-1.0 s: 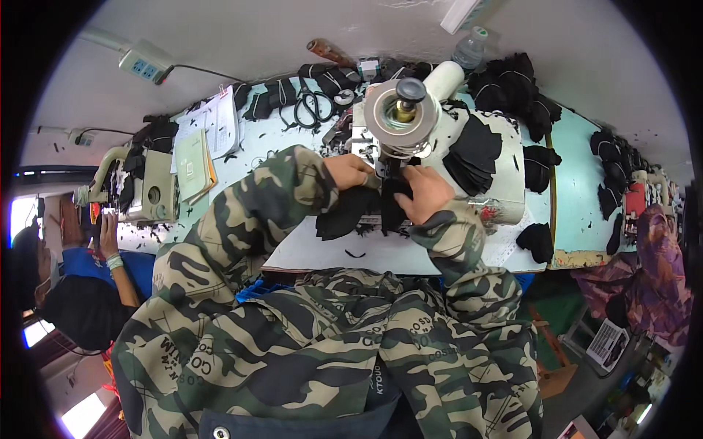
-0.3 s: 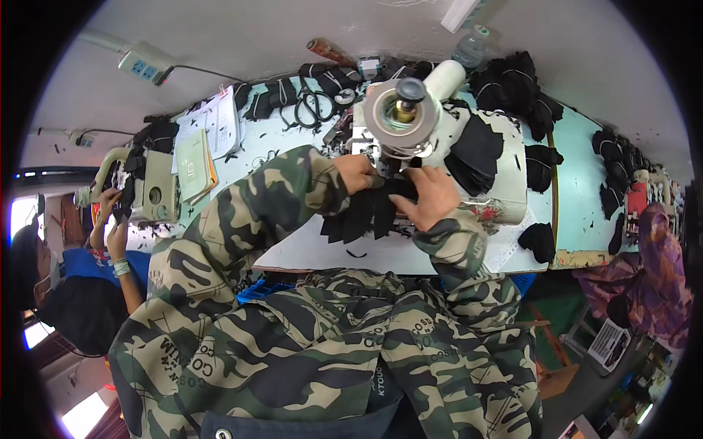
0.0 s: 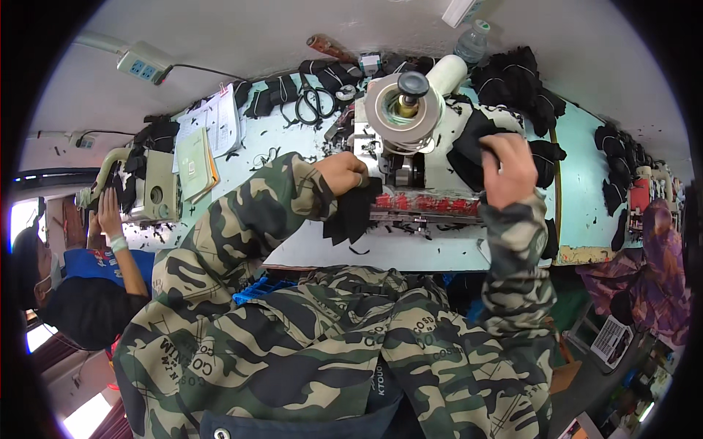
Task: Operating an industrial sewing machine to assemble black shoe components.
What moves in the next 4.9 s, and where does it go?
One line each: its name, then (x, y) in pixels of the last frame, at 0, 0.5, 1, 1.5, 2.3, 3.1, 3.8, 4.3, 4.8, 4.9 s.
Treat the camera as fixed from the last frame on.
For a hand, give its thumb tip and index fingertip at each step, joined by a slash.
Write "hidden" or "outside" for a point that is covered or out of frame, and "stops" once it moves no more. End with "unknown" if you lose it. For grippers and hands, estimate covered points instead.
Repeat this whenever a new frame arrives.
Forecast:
stack of black shoe pieces: (468, 159) (468, 159) (468, 159) (468, 159) (468, 159) (468, 159) (468, 159) (468, 159) (468, 159) (463, 129)
black shoe piece: (358, 213) (399, 199) (382, 215) (373, 206) (398, 188) hidden hidden hidden hidden hidden
black shoe piece: (338, 221) (351, 209) (361, 219) (348, 218) (375, 210) (377, 224) (362, 202) (391, 200) (477, 135) hidden
left hand: (365, 184)/(366, 185) (364, 182)/(370, 186) (377, 188)/(379, 191) (377, 178)/(375, 177) (377, 177)/(374, 173) (382, 205)/(390, 193) (368, 178)/(367, 182) (372, 173)/(379, 175) (408, 235)/(406, 239) (430, 240)/(427, 242)
right hand: (480, 158)/(479, 149) (418, 183)/(420, 168) (384, 198)/(383, 202) (411, 186)/(417, 176) (406, 194)/(417, 174) (395, 206)/(393, 200) (412, 187)/(415, 181) (409, 193)/(414, 175) (476, 157)/(496, 150) (458, 156)/(479, 148)

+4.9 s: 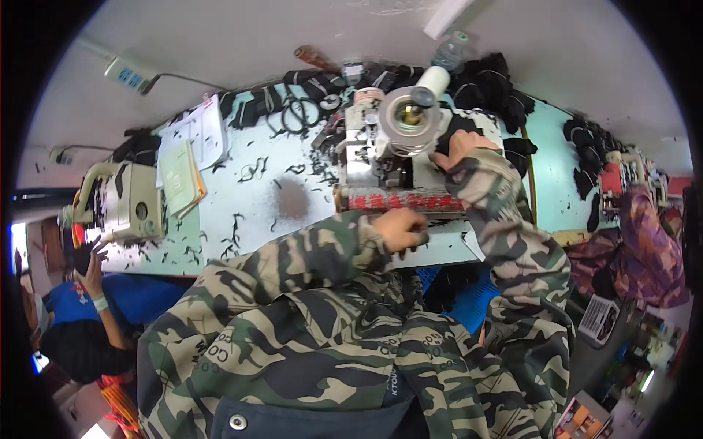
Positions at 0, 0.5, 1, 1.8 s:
stack of black shoe pieces: (455, 135) (471, 146) (431, 157) (288, 230)
left hand: (424, 238)/(421, 240) (455, 162)/(453, 152) (416, 179)/(411, 131) (294, 234)/(299, 224)
right hand: (446, 159)/(464, 151) (475, 150)/(474, 134) (420, 177)/(438, 143) (382, 251)/(381, 228)

